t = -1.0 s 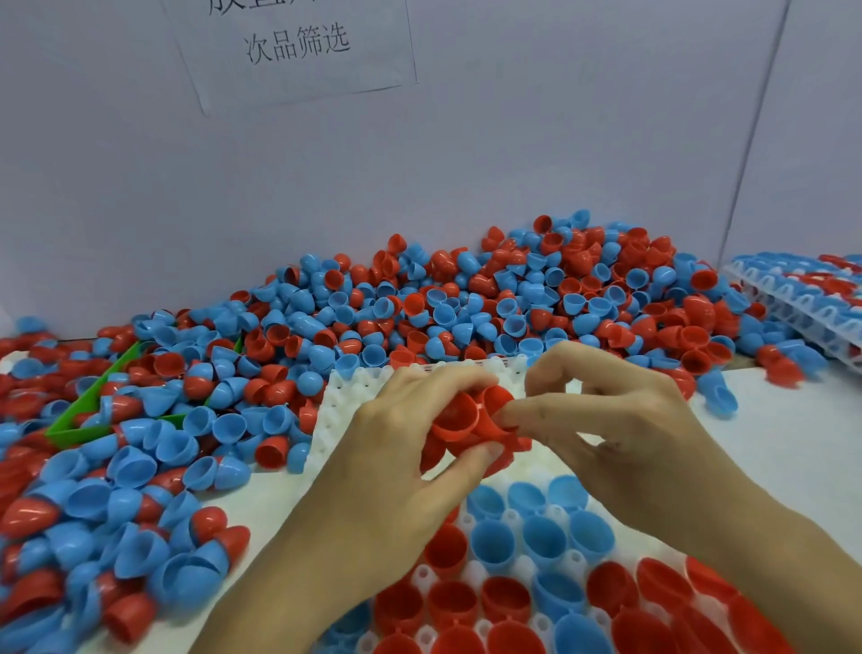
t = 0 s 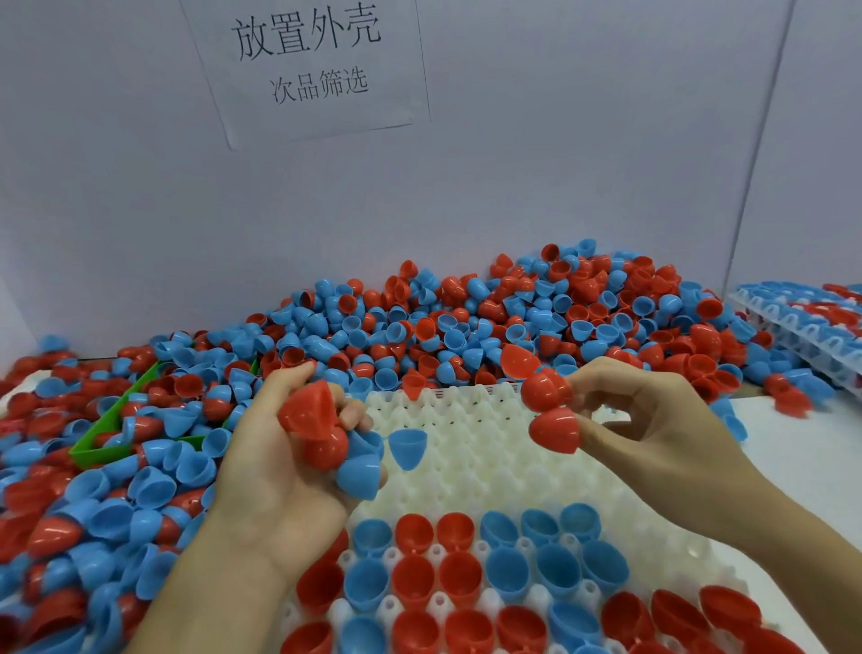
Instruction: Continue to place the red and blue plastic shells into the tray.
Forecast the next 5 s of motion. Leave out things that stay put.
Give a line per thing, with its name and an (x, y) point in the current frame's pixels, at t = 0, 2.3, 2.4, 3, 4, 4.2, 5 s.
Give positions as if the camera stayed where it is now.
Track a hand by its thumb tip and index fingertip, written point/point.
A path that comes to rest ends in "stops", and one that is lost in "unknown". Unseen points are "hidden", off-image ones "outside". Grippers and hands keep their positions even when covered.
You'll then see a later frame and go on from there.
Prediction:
handful of red and blue shells: (343, 442) (427, 391) (429, 391) (420, 381) (454, 420) (448, 413) (439, 406)
red hinged shell pair: (550, 410) (636, 543) stops
red hinged shell pair: hidden (507, 491) (507, 491) (509, 490) (606, 405) (621, 404) (629, 395)
left hand: (333, 369)/(338, 401) (464, 334)/(474, 353) (466, 339)/(479, 356) (451, 319)/(470, 340) (502, 365)/(511, 395) (490, 358)/(503, 386) (477, 347)/(492, 369)
right hand: (549, 422)/(535, 404) (624, 543)/(601, 523) (622, 548)/(606, 531) (514, 473)/(475, 490) (601, 396)/(591, 413) (617, 412)/(600, 400) (634, 383)/(614, 399)

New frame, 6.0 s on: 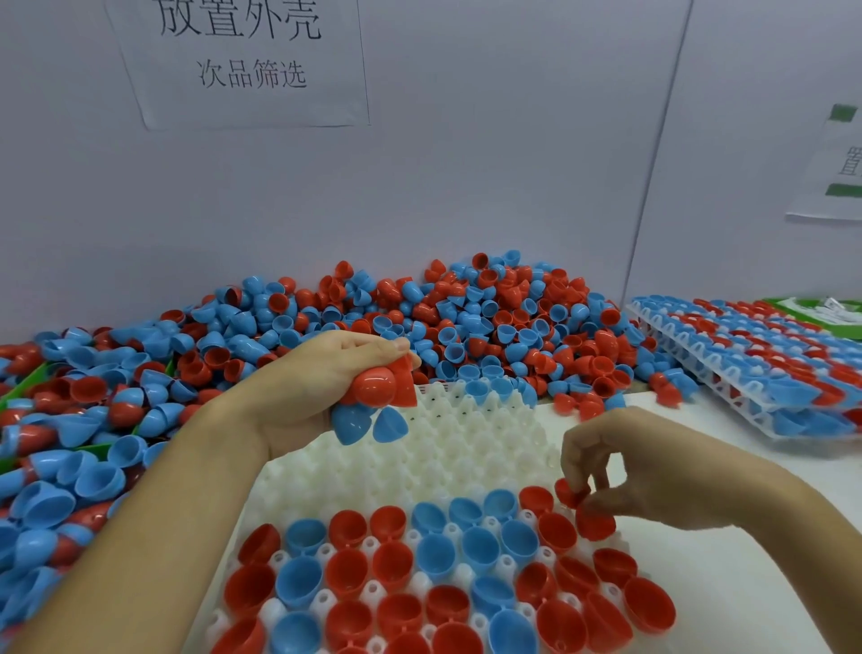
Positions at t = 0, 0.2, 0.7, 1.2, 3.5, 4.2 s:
handful of red and blue shells: (376, 398) (377, 398) (373, 392) (390, 391) (379, 367) (356, 357)
red hinged shell pair: hidden hidden (396, 365) (422, 351) (526, 437) (526, 437)
blue hinged shell pair: hidden hidden hidden (389, 409) (416, 382) (425, 370)
left hand: (411, 344)/(428, 366) (413, 343)/(428, 365) (398, 330)/(423, 351) (418, 328)/(443, 355) (385, 331)/(410, 335) (363, 329)/(377, 317)
right hand: (576, 509)/(564, 497) (565, 509)/(567, 509) (472, 355)/(456, 352) (417, 355)/(412, 351) (422, 370)/(407, 368) (431, 371)/(410, 361)

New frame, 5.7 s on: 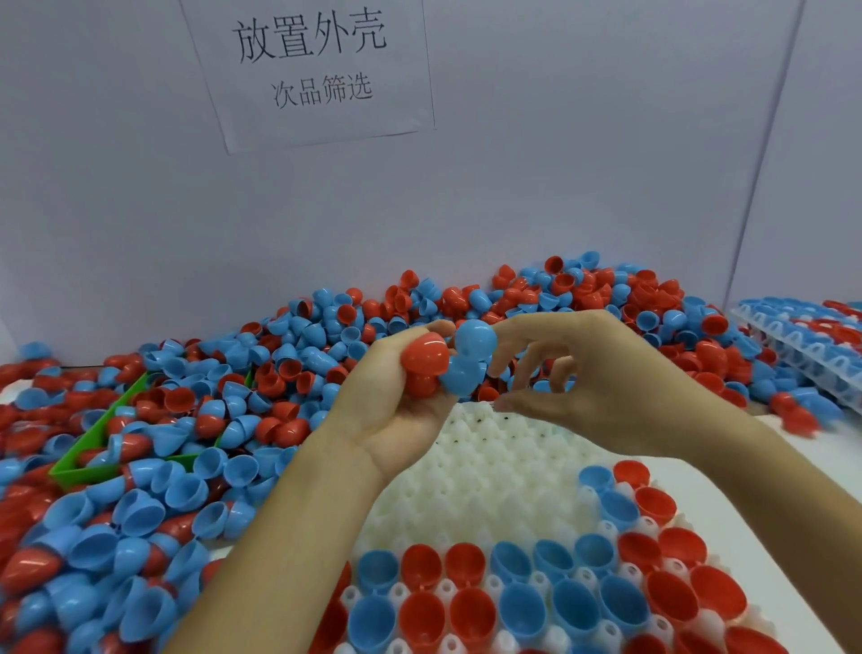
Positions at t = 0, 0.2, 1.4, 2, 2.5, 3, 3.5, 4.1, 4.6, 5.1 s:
handful of red and blue shells: (442, 361) (444, 370) (437, 377) (471, 393) (475, 398) (432, 393) (259, 278) hidden hidden hidden
blue hinged shell pair: (469, 357) (484, 366) (569, 497) stops
red hinged shell pair: (424, 361) (440, 368) (438, 373) (481, 396) (484, 403) (533, 505) stops
left hand: (445, 340)/(454, 329) (458, 349)/(481, 334) (450, 353)/(456, 352) (467, 324)/(490, 354) (475, 324)/(509, 342) (441, 385)/(455, 354) (286, 269)/(261, 245) (422, 363)/(409, 303) (414, 366)/(401, 327) (406, 348)/(391, 324)
right hand: (491, 405)/(462, 341) (481, 382)/(471, 338) (547, 489)/(539, 467) (492, 387)/(467, 366) (470, 405)/(458, 393) (531, 498)/(526, 494) (529, 443)/(521, 442) (548, 420)/(525, 409) (576, 386)/(555, 378) (568, 394)/(545, 382)

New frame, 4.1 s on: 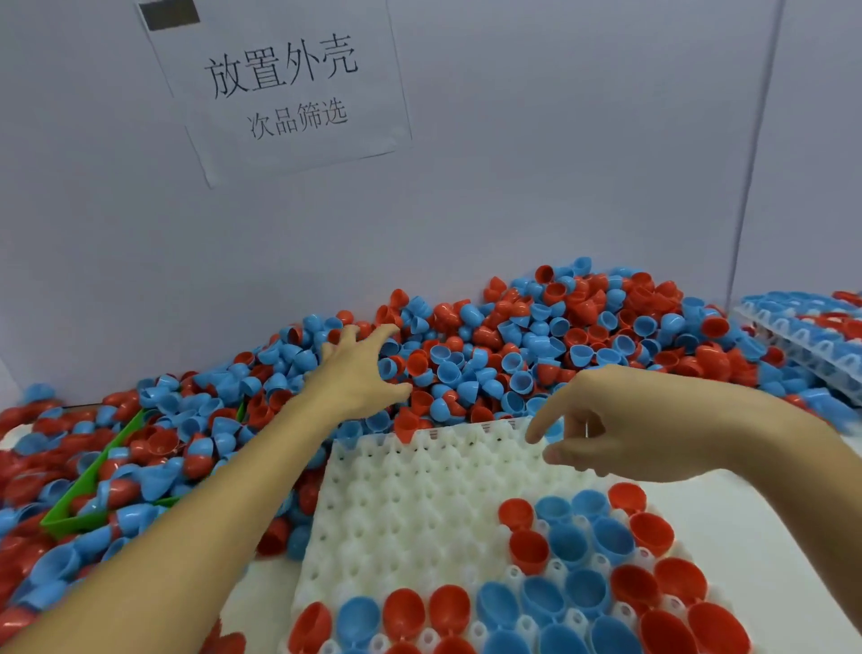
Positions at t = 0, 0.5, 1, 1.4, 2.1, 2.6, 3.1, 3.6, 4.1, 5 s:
handful of red and blue shells: hidden hidden (374, 356) (348, 341) (384, 356) (431, 395) (399, 383) (406, 407) (412, 410) (351, 381)
single red shell: hidden hidden hidden hidden (420, 312) (499, 350) (440, 12) hidden hidden hidden
blue hinged shell pair: hidden hidden hidden hidden hidden hidden (433, 362) (451, 400) (475, 418) (498, 423)
left hand: (410, 388)/(395, 326) (407, 387)/(393, 347) (397, 370)/(381, 346) (360, 310)/(353, 310) (412, 381)/(405, 352) (454, 428)/(457, 391) (426, 413)/(424, 380) (431, 433)/(432, 403) (439, 434)/(451, 401) (381, 366)/(376, 346)
right hand: (531, 449)/(509, 436) (558, 412)/(539, 403) (550, 421)/(529, 407) (537, 430)/(516, 417) (497, 368)/(485, 357) (487, 359)/(486, 333) (379, 73)/outside (465, 394)/(435, 388) (474, 397)/(452, 406) (496, 416)/(488, 413)

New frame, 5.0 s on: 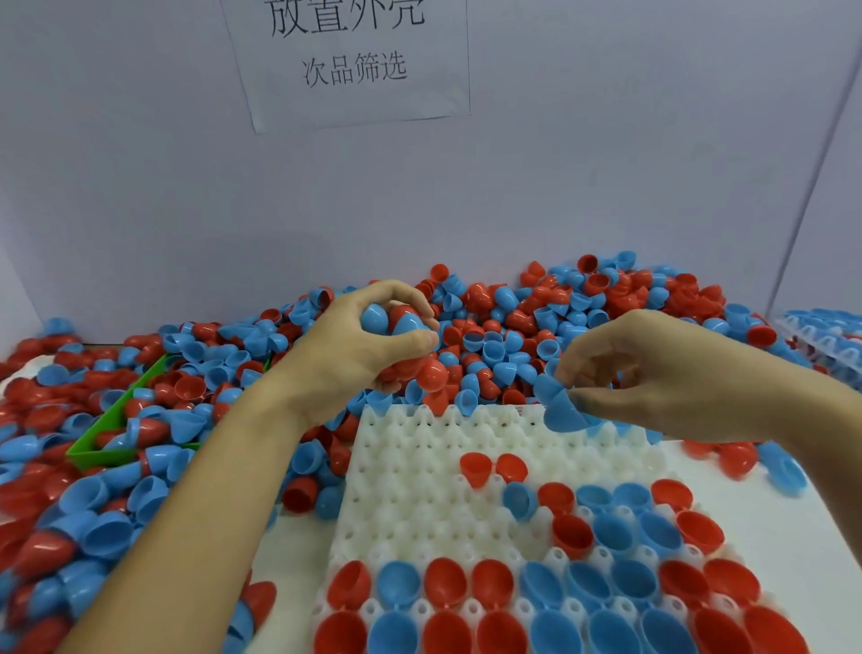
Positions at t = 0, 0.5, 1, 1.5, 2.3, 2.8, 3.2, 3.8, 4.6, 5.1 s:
handful of red and blue shells: (404, 344) (267, 336) hidden hidden hidden hidden hidden hidden hidden hidden
blue hinged shell pair: (559, 403) (560, 359) (628, 401) (633, 413) (629, 420) (632, 420) (616, 452) (523, 520) stops
red hinged shell pair: (493, 468) (493, 468) (493, 468) (493, 468) (493, 468) (493, 468) (477, 430) (431, 377) (472, 367) (485, 337)
single blue shell: (519, 500) (519, 500) (519, 500) (520, 490) (525, 496) (379, 382) hidden hidden hidden hidden
left hand: (437, 332)/(434, 311) (289, 350)/(277, 327) (442, 374)/(445, 362) (536, 497)/(544, 468) (540, 496)/(526, 480) (419, 396)/(411, 371) (466, 424)/(464, 425) (418, 366)/(427, 363) (450, 361)/(464, 371) (491, 344)/(485, 349)
right hand: (559, 395)/(547, 392) (574, 352)/(568, 357) (637, 400)/(634, 404) (640, 413)/(638, 417) (633, 419)/(633, 422) (635, 415)/(634, 416) (622, 452)/(619, 452) (540, 508)/(536, 511) (525, 405)/(519, 410) (486, 327)/(495, 336)

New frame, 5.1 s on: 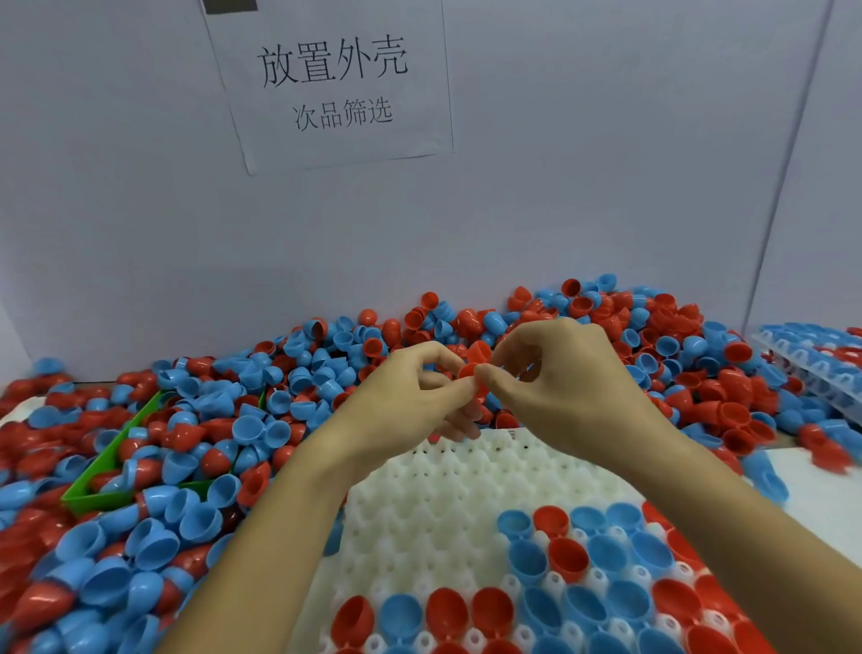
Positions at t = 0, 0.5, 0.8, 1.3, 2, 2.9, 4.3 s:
red hinged shell pair: (475, 367) (486, 474) (479, 551) stops
handful of red and blue shells: hidden hidden hidden hidden hidden (453, 342) (285, 370)
left hand: (481, 374)/(476, 378) (426, 381)/(427, 384) (373, 362)/(374, 366) (364, 368)/(377, 376) (484, 409)/(487, 376) (464, 360)/(464, 339) (302, 353)/(293, 354)
right hand: (476, 358)/(485, 365) (482, 463)/(486, 470) (491, 528)/(508, 531) (469, 512)/(475, 518) (700, 433)/(682, 420) (699, 434)/(685, 422) (619, 374)/(609, 368)

